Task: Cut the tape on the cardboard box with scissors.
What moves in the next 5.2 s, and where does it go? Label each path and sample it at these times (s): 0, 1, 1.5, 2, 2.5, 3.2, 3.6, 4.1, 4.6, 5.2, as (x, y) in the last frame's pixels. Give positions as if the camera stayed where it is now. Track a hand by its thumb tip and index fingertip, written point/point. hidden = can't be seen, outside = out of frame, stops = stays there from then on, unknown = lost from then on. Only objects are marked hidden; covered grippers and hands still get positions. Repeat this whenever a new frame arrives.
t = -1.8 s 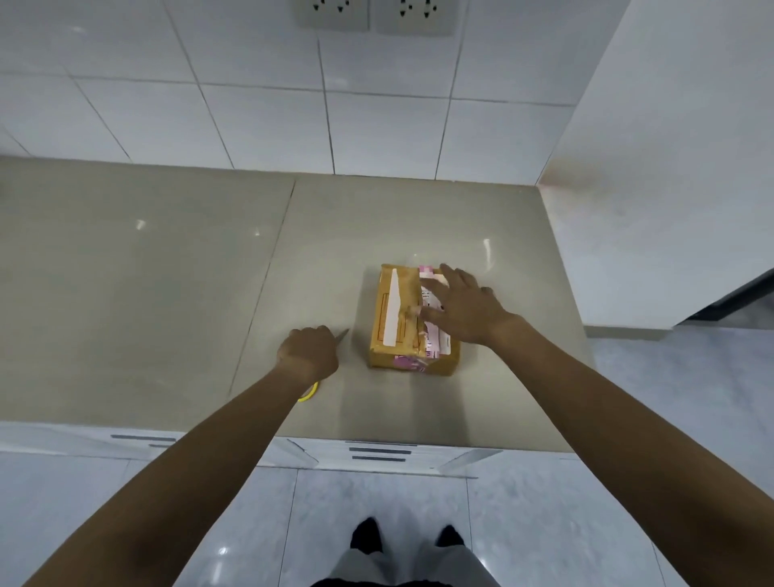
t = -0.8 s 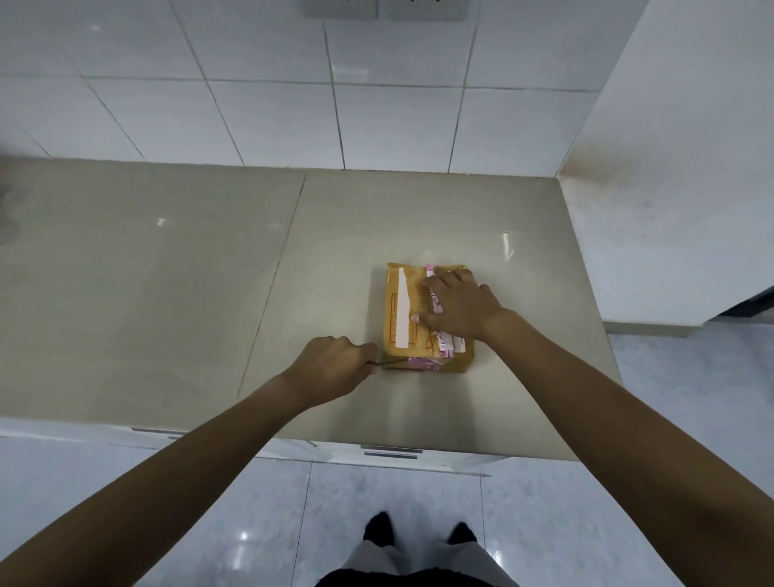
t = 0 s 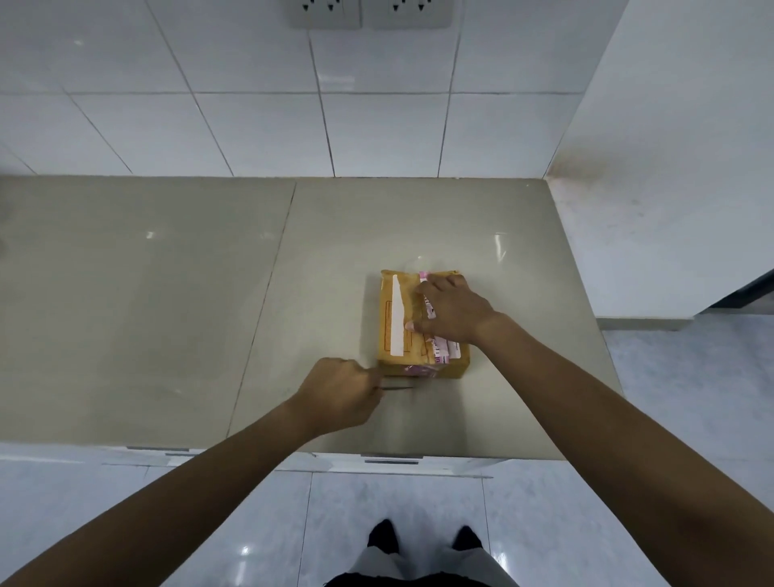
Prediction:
brown cardboard box: (422, 323) (424, 324) (423, 325) (423, 331) (428, 337) (430, 341) (430, 342) (431, 342) (424, 344) (424, 344)
yellow-handled scissors: (373, 387) (374, 347) (451, 335) (482, 404) (485, 414) (489, 401) (477, 394) (470, 386) (482, 397) (460, 397)
left hand: (380, 383)/(369, 381) (380, 348)/(381, 353) (429, 289)/(438, 288) (425, 340)/(427, 307) (421, 349)/(433, 316) (425, 355)/(435, 318) (428, 353)/(437, 325) (431, 353)/(422, 310) (411, 340)/(418, 307) (411, 340)/(416, 306)
right hand: (409, 324)/(418, 285) (409, 324)/(416, 278) (446, 324)/(440, 317) (490, 403)/(480, 400) (493, 415)/(489, 413) (503, 408)/(490, 401) (485, 401)/(476, 397) (476, 390)/(467, 382) (477, 394)/(503, 400) (451, 391)/(472, 399)

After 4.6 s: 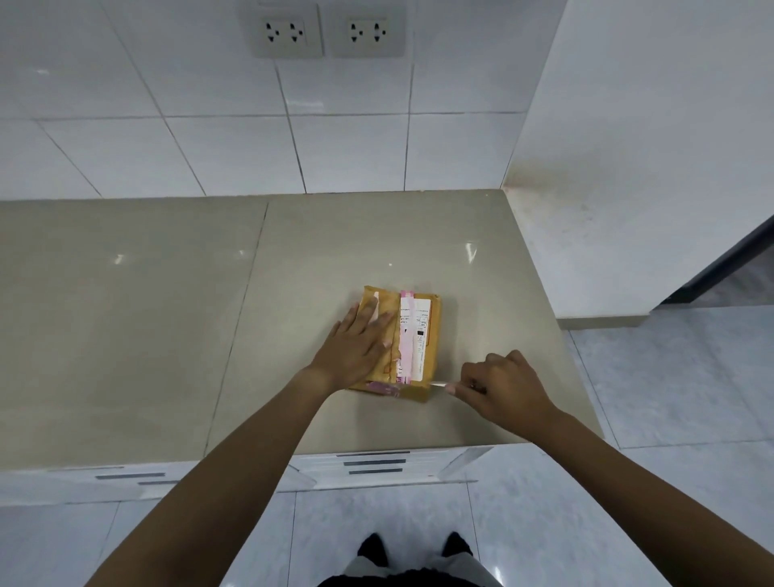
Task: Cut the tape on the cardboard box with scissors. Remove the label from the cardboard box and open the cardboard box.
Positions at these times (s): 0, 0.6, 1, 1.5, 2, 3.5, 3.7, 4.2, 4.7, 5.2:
yellow-handled scissors: (452, 386) (432, 388) (426, 393) (465, 374) hidden (470, 380) stops
pink and white label strip: (405, 336) (405, 336) (405, 336) (405, 336) (415, 341) (529, 264) (565, 260) (529, 324) (533, 322) (535, 320)
left hand: (385, 339)/(389, 308) (384, 339)/(388, 307) (385, 340)/(389, 307) (406, 359)/(395, 312) (384, 393)/(379, 320) (420, 388)/(377, 324) (419, 387)/(378, 323) (419, 387)/(377, 324) (419, 386)/(378, 324) (430, 384)/(384, 325)
right hand: (447, 383)/(472, 388) (424, 383)/(444, 390) (414, 393)/(430, 394) (463, 363)/(462, 352) (409, 392)/(397, 358) (549, 264)/(534, 261) (573, 265)/(552, 268) (490, 361)/(501, 353) (497, 357)/(504, 341) (494, 357)/(506, 348)

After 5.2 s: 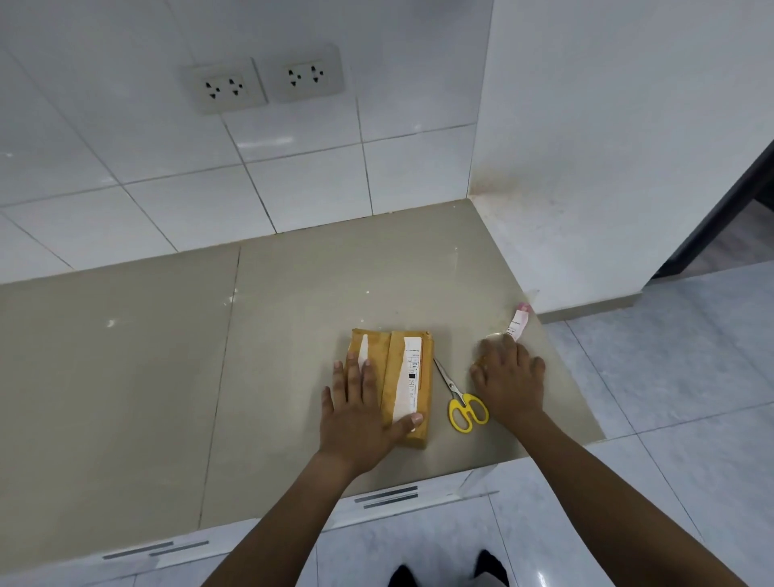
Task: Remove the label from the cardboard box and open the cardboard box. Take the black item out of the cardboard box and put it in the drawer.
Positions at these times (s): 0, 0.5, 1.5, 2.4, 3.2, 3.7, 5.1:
brown cardboard box: (389, 386) (392, 383) (387, 384) (377, 378) (379, 371) (379, 359) (376, 313)
small black box: hidden hidden hidden (377, 400) (377, 400) (377, 400) (379, 436)
left hand: (417, 414)/(365, 358) (381, 389)/(357, 355) (324, 385)/(298, 362) (335, 329)/(319, 340) (338, 324)/(337, 327) (324, 328)/(323, 313) (343, 349)/(329, 320)
right hand: (481, 371)/(494, 359) (405, 342)/(414, 321) (435, 349)/(430, 346) (409, 423)/(399, 345) (407, 413)/(396, 343) (381, 380)/(387, 350) (404, 443)/(389, 419)

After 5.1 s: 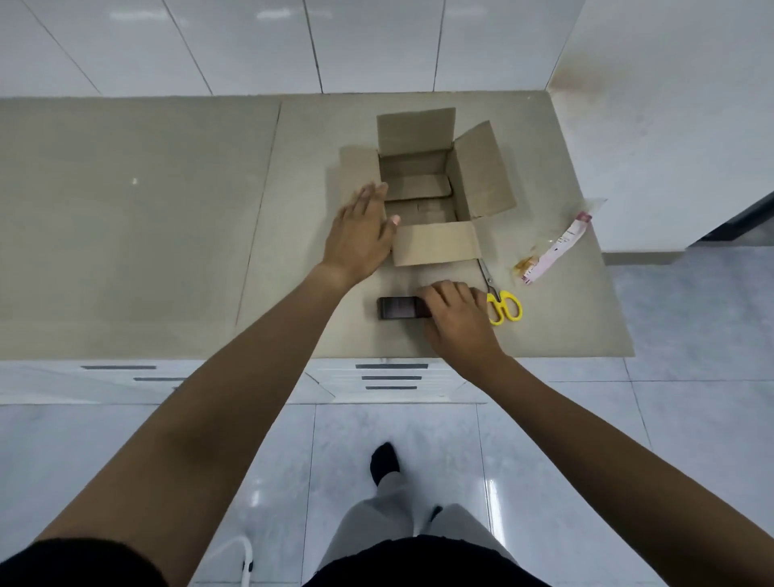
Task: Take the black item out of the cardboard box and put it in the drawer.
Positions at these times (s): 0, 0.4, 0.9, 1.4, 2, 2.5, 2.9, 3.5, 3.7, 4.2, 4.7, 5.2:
small black box: (414, 307) (409, 326) (409, 330) (410, 331) (410, 334) (409, 333) (397, 405) (408, 406) (416, 408) (416, 408) hidden hidden
white drawer with dark handle: (392, 366) (392, 366) (392, 366) (394, 373) (394, 377) (392, 415) (390, 434) (389, 440) (389, 440) (391, 442) (392, 399) (391, 372)
left hand: (392, 215)/(380, 183) (375, 342)/(375, 329) (361, 373)/(396, 375) (364, 375)/(400, 368) (352, 379)/(397, 375) (351, 413)/(394, 412) (348, 430)/(393, 438) (353, 436)/(395, 441) (352, 440)/(387, 440) (343, 435)/(377, 425) (344, 396)/(373, 389) (346, 373)/(374, 368)
right hand: (436, 320)/(424, 296) (431, 338)/(416, 307) (431, 335)/(417, 308) (430, 337)/(417, 309) (430, 337)/(418, 309) (429, 337)/(418, 310) (417, 414)/(398, 395) (413, 403)/(412, 396) (371, 375)/(382, 375) (397, 357)/(388, 322) stops

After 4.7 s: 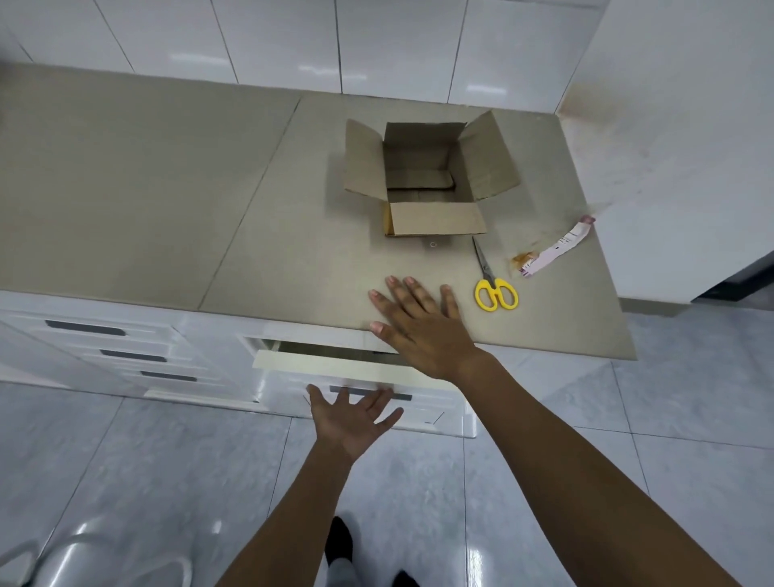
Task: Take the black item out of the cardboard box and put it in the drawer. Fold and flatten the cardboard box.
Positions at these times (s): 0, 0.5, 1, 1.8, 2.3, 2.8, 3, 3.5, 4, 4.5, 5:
brown cardboard box: (427, 179) (427, 179) (427, 179) (427, 179) (431, 178) (432, 194) (436, 186) (432, 158) (402, 172) (393, 175) (399, 175)
white drawer with dark handle: (370, 392) (372, 364) (368, 351) stops
clear tape strip with brown residue: hidden hidden hidden hidden hidden hidden hidden (431, 109) (412, 135) (401, 151) (407, 150)
left hand: (316, 377)/(350, 381) (324, 356)/(355, 360) (318, 337)/(362, 333) (324, 276)/(330, 301) (379, 164)/(377, 170) (367, 180)/(372, 157) (361, 177)/(375, 144) (355, 160)/(378, 153) (384, 93)/(384, 104) (385, 84)/(388, 96) (389, 89)/(395, 95)
right hand: (378, 323)/(373, 288) (375, 327)/(374, 288) (374, 324)/(375, 285) (366, 307)/(370, 287) (378, 312)/(376, 299) (526, 167)/(509, 188) (511, 112)/(471, 150) (492, 89)/(485, 89) (446, 147)/(444, 151) (391, 126)/(393, 87) (399, 97)/(400, 97)

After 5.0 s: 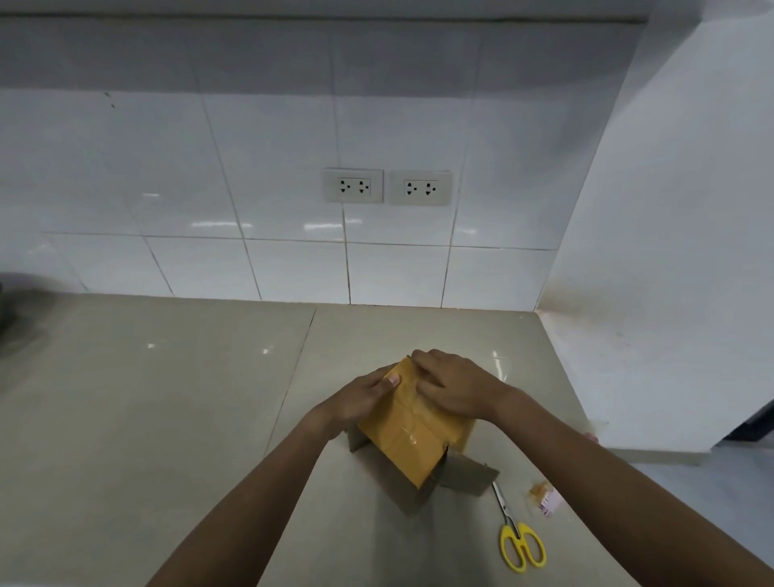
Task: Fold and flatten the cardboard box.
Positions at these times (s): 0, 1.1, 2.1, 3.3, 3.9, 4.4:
brown cardboard box: (414, 427) (412, 424) (420, 429) (432, 445) (441, 440) (420, 452)
clear tape strip with brown residue: (421, 418) (427, 414) (462, 381) (501, 341) (497, 338) (562, 307)
left hand: (401, 369)/(405, 363) (402, 369)/(400, 361) (404, 375)/(409, 350) (440, 480)/(404, 413) (484, 464)/(419, 405) (456, 489)/(405, 414)
right hand: (412, 379)/(410, 366) (428, 382)/(434, 385) (459, 373)/(445, 380) (513, 335)/(503, 334) (512, 330)/(496, 335) (572, 312)/(560, 309)

